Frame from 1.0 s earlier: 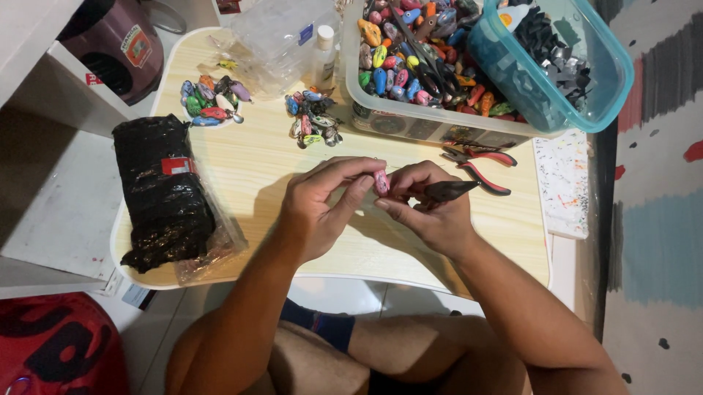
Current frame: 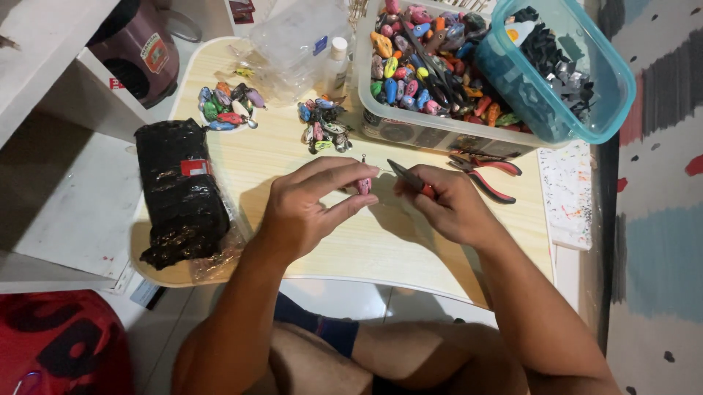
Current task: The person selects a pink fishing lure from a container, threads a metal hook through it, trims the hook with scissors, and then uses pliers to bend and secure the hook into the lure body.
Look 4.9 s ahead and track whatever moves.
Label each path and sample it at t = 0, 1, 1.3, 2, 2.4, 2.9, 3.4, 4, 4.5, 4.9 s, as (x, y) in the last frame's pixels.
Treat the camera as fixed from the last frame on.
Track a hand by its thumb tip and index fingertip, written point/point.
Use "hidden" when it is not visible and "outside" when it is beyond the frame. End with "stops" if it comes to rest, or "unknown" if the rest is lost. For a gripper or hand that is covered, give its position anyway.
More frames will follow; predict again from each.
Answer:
pink fishing lure: (364, 183) (360, 180) (359, 181) (357, 185) (358, 189) (355, 192) (354, 157) (389, 187) stops
red-handled needle-nose pliers: (421, 185) (421, 193) (421, 194) (418, 198) (417, 197) (414, 195) (428, 173) (443, 203) stops
left hand: (373, 195)/(376, 170) (367, 193)/(369, 179) (367, 196)/(367, 182) (363, 196)/(364, 188) (369, 200)/(368, 190) (364, 200)/(363, 190) (348, 169)/(356, 149) (386, 189)/(393, 176) stops
right hand: (409, 198)/(400, 195) (427, 203)/(417, 188) (427, 202)/(418, 189) (423, 208)/(419, 189) (423, 194)/(427, 186) (426, 187)/(422, 179) (421, 179)/(418, 163) (397, 192)/(398, 179) (399, 200)/(402, 183) (397, 204)/(403, 187)

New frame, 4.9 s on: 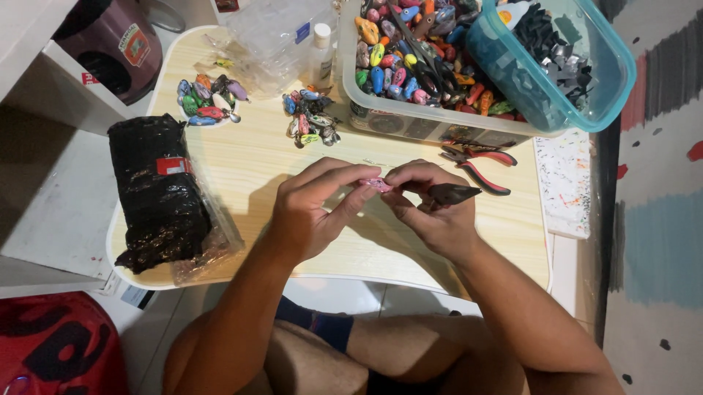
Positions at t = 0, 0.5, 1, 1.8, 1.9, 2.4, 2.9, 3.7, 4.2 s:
pink fishing lure: (378, 184) (375, 184) (367, 178) (356, 165) (358, 170) (360, 171) (363, 172) (362, 169) (360, 162)
red-handled needle-nose pliers: (439, 194) (435, 202) (417, 222) (408, 210) (417, 196) (426, 178) (422, 173) (416, 166) (401, 170)
left hand: (371, 186)/(378, 171) (370, 189)/(368, 164) (365, 179)/(361, 166) (359, 177)/(357, 147) (374, 200)/(361, 152) (370, 196)/(355, 140) (372, 196)/(351, 129) (369, 191)/(348, 125) (365, 177)/(369, 143)
right hand: (387, 199)/(393, 181) (380, 197)/(386, 171) (381, 198)/(383, 178) (380, 194)/(381, 174) (389, 183)/(387, 168) (401, 170)/(393, 159) (404, 174)/(396, 166) (413, 180)/(404, 158) (408, 188)/(406, 161)

